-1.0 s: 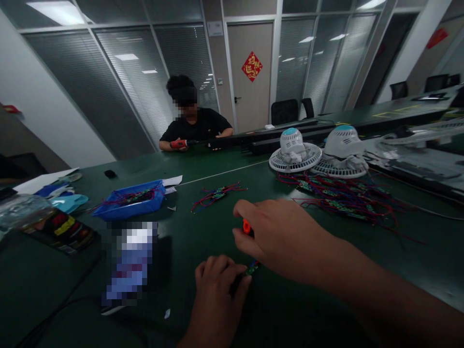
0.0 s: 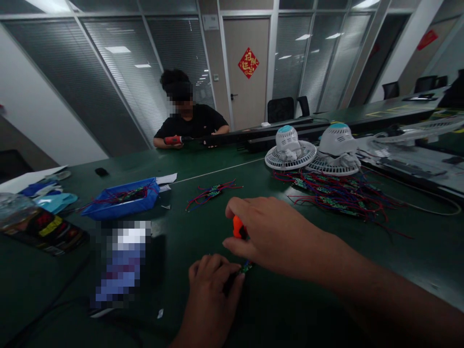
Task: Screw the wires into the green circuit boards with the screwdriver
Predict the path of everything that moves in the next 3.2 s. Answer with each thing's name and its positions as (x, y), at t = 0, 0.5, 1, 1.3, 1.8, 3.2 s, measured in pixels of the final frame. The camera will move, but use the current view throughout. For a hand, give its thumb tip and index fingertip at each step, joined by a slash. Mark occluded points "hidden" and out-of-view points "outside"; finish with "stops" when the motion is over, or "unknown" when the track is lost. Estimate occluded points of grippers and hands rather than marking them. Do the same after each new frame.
orange and black screwdriver: (239, 228) (251, 220) (251, 260) stops
right hand: (231, 242)/(235, 226) (250, 225)/(238, 229) (249, 274)/(248, 271) (255, 275)/(255, 273) (257, 276)/(250, 267) (252, 274)/(248, 269)

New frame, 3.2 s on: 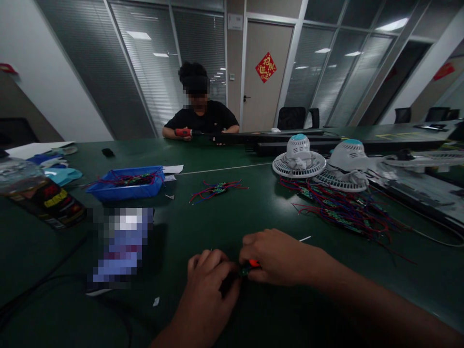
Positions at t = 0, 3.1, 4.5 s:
orange and black screwdriver: (254, 263) (315, 241) (229, 251)
green circuit board with wires: hidden (296, 240) (235, 288)
green circuit board with wires: hidden (298, 245) (244, 304)
left hand: (234, 277)/(241, 278) (241, 281)/(247, 272) (224, 290)/(232, 296)
right hand: (252, 276)/(249, 270) (310, 255)/(307, 244) (223, 227)/(220, 253)

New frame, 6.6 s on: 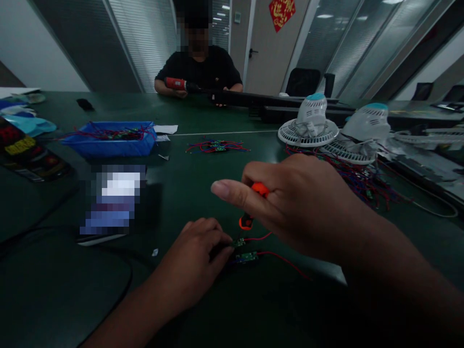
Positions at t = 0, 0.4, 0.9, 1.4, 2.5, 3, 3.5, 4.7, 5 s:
orange and black screwdriver: (253, 205) (250, 197) (246, 206) (247, 197) (243, 207) (246, 204) (248, 212) (247, 204) (246, 206)
right hand: (218, 186)/(258, 210) (225, 204)/(233, 195) (215, 211)/(245, 215) (231, 204)/(240, 197) (219, 210)/(237, 213) (227, 204)/(233, 201) (208, 214)/(245, 220) (228, 203)/(234, 204) (218, 210)/(240, 213)

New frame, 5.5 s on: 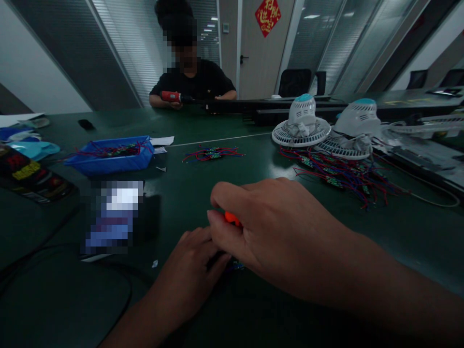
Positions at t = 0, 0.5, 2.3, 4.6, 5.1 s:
orange and black screwdriver: (232, 218) (231, 219) (230, 215) (237, 217) (242, 213)
right hand: (211, 217)/(228, 223) (202, 220)/(228, 224) (210, 221)/(227, 224) (226, 227)/(223, 211) (225, 215)/(229, 209)

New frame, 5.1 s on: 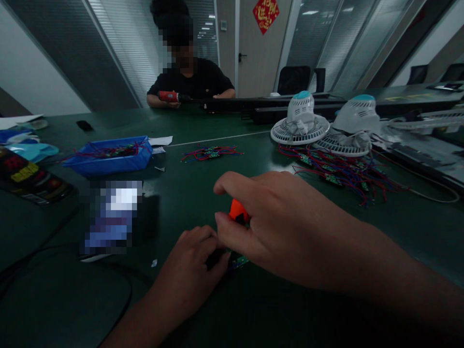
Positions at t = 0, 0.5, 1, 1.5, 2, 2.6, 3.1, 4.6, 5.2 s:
orange and black screwdriver: (239, 212) (233, 213) (243, 203) (252, 203) (263, 167) (233, 222) (228, 153) (215, 219) (218, 216)
green circuit board with wires: hidden hidden (232, 245) (228, 240) (227, 237) (219, 231) (216, 162) hidden hidden
green circuit board with wires: (240, 262) (240, 262) (240, 262) (240, 262) (240, 262) (243, 259) (245, 259) (242, 248) (243, 249)
left hand: (224, 254)/(229, 257) (221, 253)/(228, 257) (223, 253)/(227, 252) (220, 248)/(224, 244) (221, 246)/(226, 245) (232, 264)/(237, 266) (230, 261)/(236, 262) (230, 257)/(236, 260) (230, 258)/(235, 263)
right hand: (221, 213)/(225, 208) (224, 223)/(218, 207) (227, 209)/(234, 204) (238, 208)/(245, 205) (234, 176)/(234, 179) (232, 230)/(232, 228) (224, 161)/(223, 153) (195, 167)/(208, 210) (196, 172)/(210, 208)

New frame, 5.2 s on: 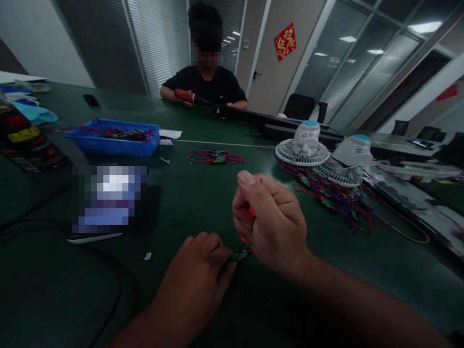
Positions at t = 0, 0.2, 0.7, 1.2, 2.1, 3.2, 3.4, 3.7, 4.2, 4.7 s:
orange and black screwdriver: (250, 217) (252, 219) (264, 228) (264, 223) (263, 216) (266, 219) (264, 217) (263, 216) (265, 219) (261, 215)
left hand: (228, 262)/(230, 269) (227, 262)/(230, 269) (228, 260)/(233, 270) (229, 258)/(238, 257) (229, 262)/(234, 267) stops
right hand: (238, 172)/(239, 208) (242, 173)/(239, 210) (250, 190)/(261, 231) (225, 217)/(243, 245) (245, 216)/(250, 217) (239, 216)/(259, 223) (245, 213)/(255, 218) (249, 217)/(251, 209) (236, 218)/(258, 222) (246, 218)/(248, 208)

